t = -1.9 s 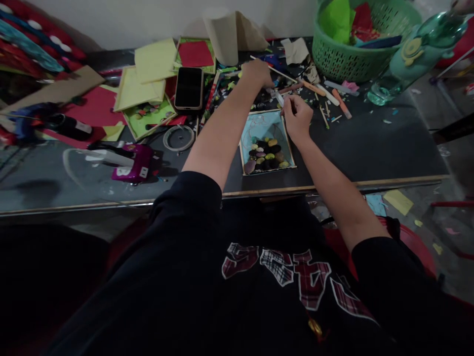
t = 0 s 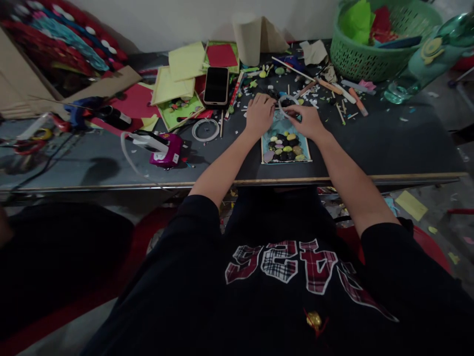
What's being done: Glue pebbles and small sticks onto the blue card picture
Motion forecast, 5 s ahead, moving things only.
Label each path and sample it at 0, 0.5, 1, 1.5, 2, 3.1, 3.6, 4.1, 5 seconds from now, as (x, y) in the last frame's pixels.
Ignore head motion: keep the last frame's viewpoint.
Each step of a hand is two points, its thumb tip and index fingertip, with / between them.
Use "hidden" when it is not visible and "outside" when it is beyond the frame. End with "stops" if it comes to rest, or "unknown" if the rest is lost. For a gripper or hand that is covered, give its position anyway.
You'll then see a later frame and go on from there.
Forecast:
white tape roll: (287, 105) (288, 103) (288, 105) (284, 114) (287, 112) (287, 106) (290, 103) (318, 106) (323, 106)
left hand: (279, 105)/(279, 105) (288, 116)/(289, 96) (287, 114)/(288, 99) (284, 116)/(282, 108) (281, 112)/(283, 105) (288, 119)/(288, 109) (289, 116)/(285, 113) (279, 110)/(279, 106) (267, 96)/(267, 81)
right hand: (284, 120)/(281, 112) (282, 113)/(282, 98) (282, 114)/(283, 102) (280, 121)/(280, 113) (283, 117)/(279, 115) (286, 108)/(287, 113) (284, 113)/(287, 120) (304, 98)/(309, 107) (292, 102)/(293, 100)

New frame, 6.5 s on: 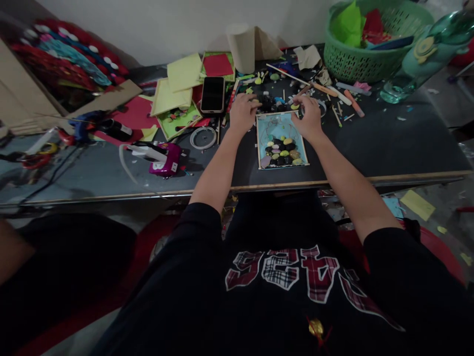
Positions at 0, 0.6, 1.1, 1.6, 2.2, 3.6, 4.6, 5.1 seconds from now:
small greenish pebble: hidden hidden (265, 103) (279, 112) (283, 109) stops
left hand: (260, 106)/(263, 103) (260, 112)/(262, 102) (267, 99)/(272, 106) (275, 104)/(281, 114) (284, 116)/(284, 107) (278, 112)/(278, 115) (277, 110)/(279, 116) (277, 108)/(277, 112)
right hand: (290, 113)/(291, 103) (294, 116)/(291, 103) (284, 112)/(287, 100) (279, 114)/(285, 96) (280, 113)/(287, 94) (277, 115)/(285, 95) (278, 114)/(284, 95) (276, 115)/(284, 89)

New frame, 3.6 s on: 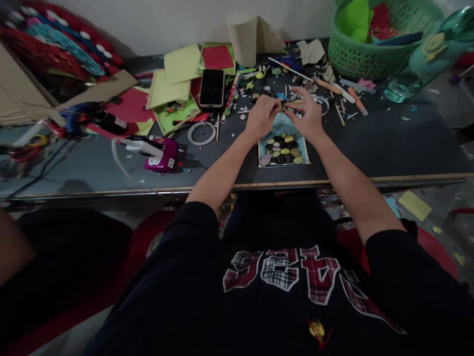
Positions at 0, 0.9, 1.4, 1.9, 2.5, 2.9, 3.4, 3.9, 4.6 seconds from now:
left hand: (280, 109)/(280, 112) (278, 106)/(280, 113) (278, 104)/(279, 109) (284, 114)/(280, 102) (283, 108)/(279, 110) (281, 110)/(278, 110) (280, 108)/(279, 112) (283, 109)/(282, 97) (283, 112)/(280, 112)
right hand: (279, 112)/(287, 91) (280, 111)/(286, 91) (278, 112)/(287, 85) (281, 109)/(289, 85) (278, 109)/(288, 85) (280, 111)/(285, 90) (281, 106)/(287, 87) (282, 105)/(297, 76) (279, 112)/(292, 85)

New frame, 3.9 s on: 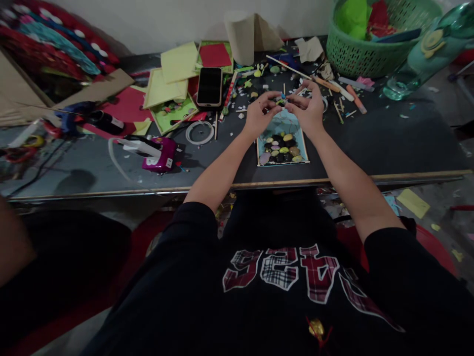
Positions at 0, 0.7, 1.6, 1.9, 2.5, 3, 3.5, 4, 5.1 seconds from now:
left hand: (281, 107)/(280, 95) (282, 110)/(279, 110) (277, 102)/(274, 110) (277, 102)/(276, 102) (270, 96)/(271, 106) (271, 99)/(270, 101) (265, 92)/(265, 93) (260, 88)/(259, 90) (258, 95)/(266, 80)
right hand: (281, 103)/(295, 74) (278, 110)/(291, 83) (279, 105)/(285, 85) (291, 96)/(294, 77) (286, 97)/(290, 81) (287, 98)/(291, 84) (287, 100)/(292, 88) (285, 98)/(292, 87) (283, 101)/(291, 86)

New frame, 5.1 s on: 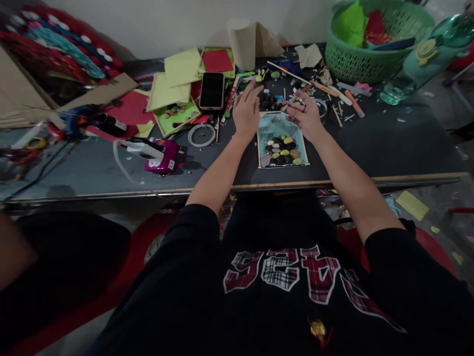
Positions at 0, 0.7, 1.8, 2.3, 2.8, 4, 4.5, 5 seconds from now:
left hand: (259, 99)/(267, 85) (284, 111)/(281, 113) (279, 119)/(278, 119) (277, 120)/(279, 118) (277, 116)/(278, 115) (280, 108)/(280, 111) (279, 113)/(280, 115) (277, 103)/(279, 110)
right hand: (283, 105)/(291, 91) (283, 109)/(289, 91) (277, 118)/(280, 102) (280, 115)/(276, 105) unknown

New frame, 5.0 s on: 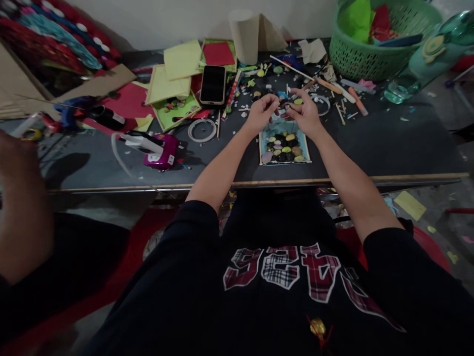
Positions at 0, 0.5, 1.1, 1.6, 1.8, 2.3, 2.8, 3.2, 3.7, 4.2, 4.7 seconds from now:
left hand: (280, 99)/(282, 107) (268, 91)/(276, 99) (272, 99)/(276, 99) (273, 98)/(273, 103) (265, 91)/(266, 102) (279, 103)/(276, 106) unknown
right hand: (280, 106)/(283, 89) (287, 105)/(288, 84) (289, 106)/(291, 82) (286, 106)/(292, 82) (287, 106)/(291, 83) (287, 110)/(291, 82) (286, 105)/(289, 82) (287, 110)/(290, 87) (286, 114)/(291, 86) (281, 115)/(297, 82) (281, 115)/(295, 83)

